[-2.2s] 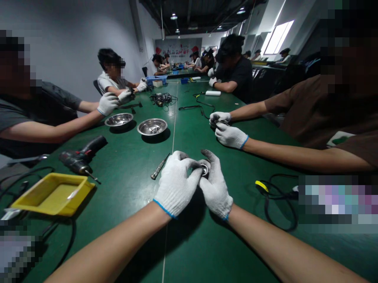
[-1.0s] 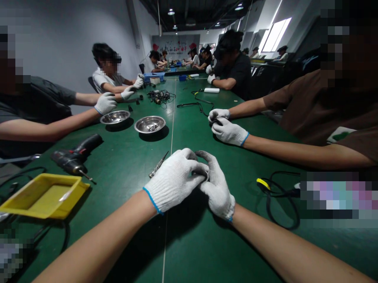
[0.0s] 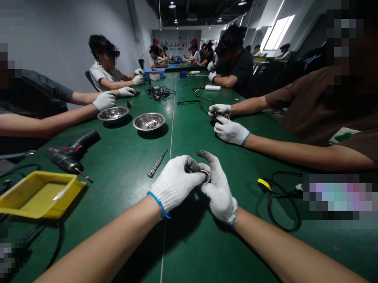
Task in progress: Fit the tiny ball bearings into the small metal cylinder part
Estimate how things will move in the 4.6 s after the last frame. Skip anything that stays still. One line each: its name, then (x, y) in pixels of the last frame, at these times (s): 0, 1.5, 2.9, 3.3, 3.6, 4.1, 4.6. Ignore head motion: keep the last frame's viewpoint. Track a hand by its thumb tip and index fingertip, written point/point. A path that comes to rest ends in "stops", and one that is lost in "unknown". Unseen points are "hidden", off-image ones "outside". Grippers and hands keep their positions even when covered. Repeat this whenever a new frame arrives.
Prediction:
small metal cylinder housing: (204, 176) (203, 172) (208, 164) (207, 166) (207, 168) hidden hidden
small metal pin with ball bearings: hidden (199, 169) (191, 163) (191, 163) (192, 164) stops
left hand: (204, 175)/(200, 174) (205, 174)/(197, 170) (183, 164)/(183, 165) (183, 163)/(185, 164) (186, 164)/(189, 165) (189, 165)/(192, 165) (189, 164)/(192, 165)
right hand: (199, 190)/(197, 155) (195, 185)/(196, 153) (200, 163)/(198, 155) unknown

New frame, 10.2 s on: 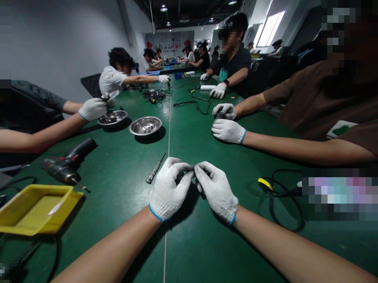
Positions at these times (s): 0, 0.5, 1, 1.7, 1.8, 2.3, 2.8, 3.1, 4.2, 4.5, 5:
small metal cylinder housing: hidden (204, 171) (202, 172) (198, 171) (198, 171) (197, 173) (198, 175) (198, 173) (199, 177) stops
left hand: (190, 170)/(193, 169) (190, 168)/(193, 169) (195, 172)/(198, 175) (193, 171)/(196, 176) (194, 171)/(196, 177) (192, 171)/(195, 177) (201, 172)/(192, 172) (204, 169)/(192, 171) (192, 182)/(198, 183) (193, 183)/(198, 186) (191, 181)/(192, 184)
right hand: (190, 165)/(192, 176) (199, 186)/(199, 159) (198, 189)/(196, 160) (197, 189)/(193, 160) (197, 189)/(193, 160) (196, 191)/(191, 161) (195, 192)/(192, 160) (195, 191)/(192, 158) (193, 188)/(193, 159) (193, 191)/(191, 159) (193, 192)/(189, 159)

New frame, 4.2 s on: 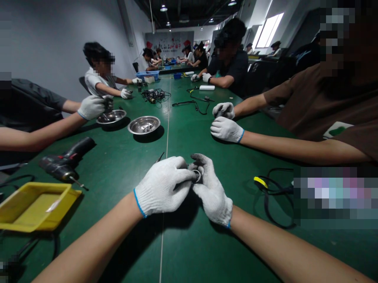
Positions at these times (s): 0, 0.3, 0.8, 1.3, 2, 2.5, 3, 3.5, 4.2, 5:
small metal cylinder housing: (196, 176) (195, 178) (195, 178) (203, 172) stops
left hand: (189, 180)/(195, 181) (190, 181)/(195, 184) (188, 180)/(190, 182) (185, 163)/(186, 167) (185, 167)/(188, 168) (187, 168)/(190, 169) stops
right hand: (190, 187)/(190, 159) (190, 190)/(188, 158) (190, 190)/(187, 159) (188, 167)/(189, 168) (188, 165)/(189, 172) (189, 165)/(191, 172) (189, 164)/(190, 172) stops

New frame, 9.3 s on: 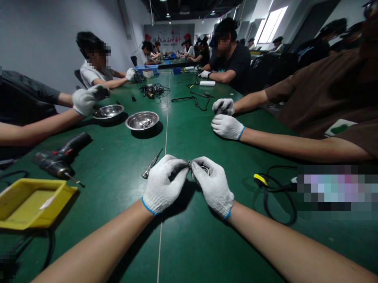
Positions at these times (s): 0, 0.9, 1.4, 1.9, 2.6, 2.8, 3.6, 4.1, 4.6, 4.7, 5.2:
small metal cylinder housing: (204, 169) (204, 169) (199, 173) (200, 164) (197, 161) (200, 165) stops
right hand: (188, 162)/(190, 170) (188, 163)/(190, 170) (193, 161)/(190, 169) (195, 171)/(195, 150) (187, 164)/(191, 153) (192, 163)/(190, 158) (186, 164)/(187, 163) (187, 163)/(187, 163) (188, 164)/(188, 163) (188, 164)/(189, 164) (196, 172)/(196, 151)

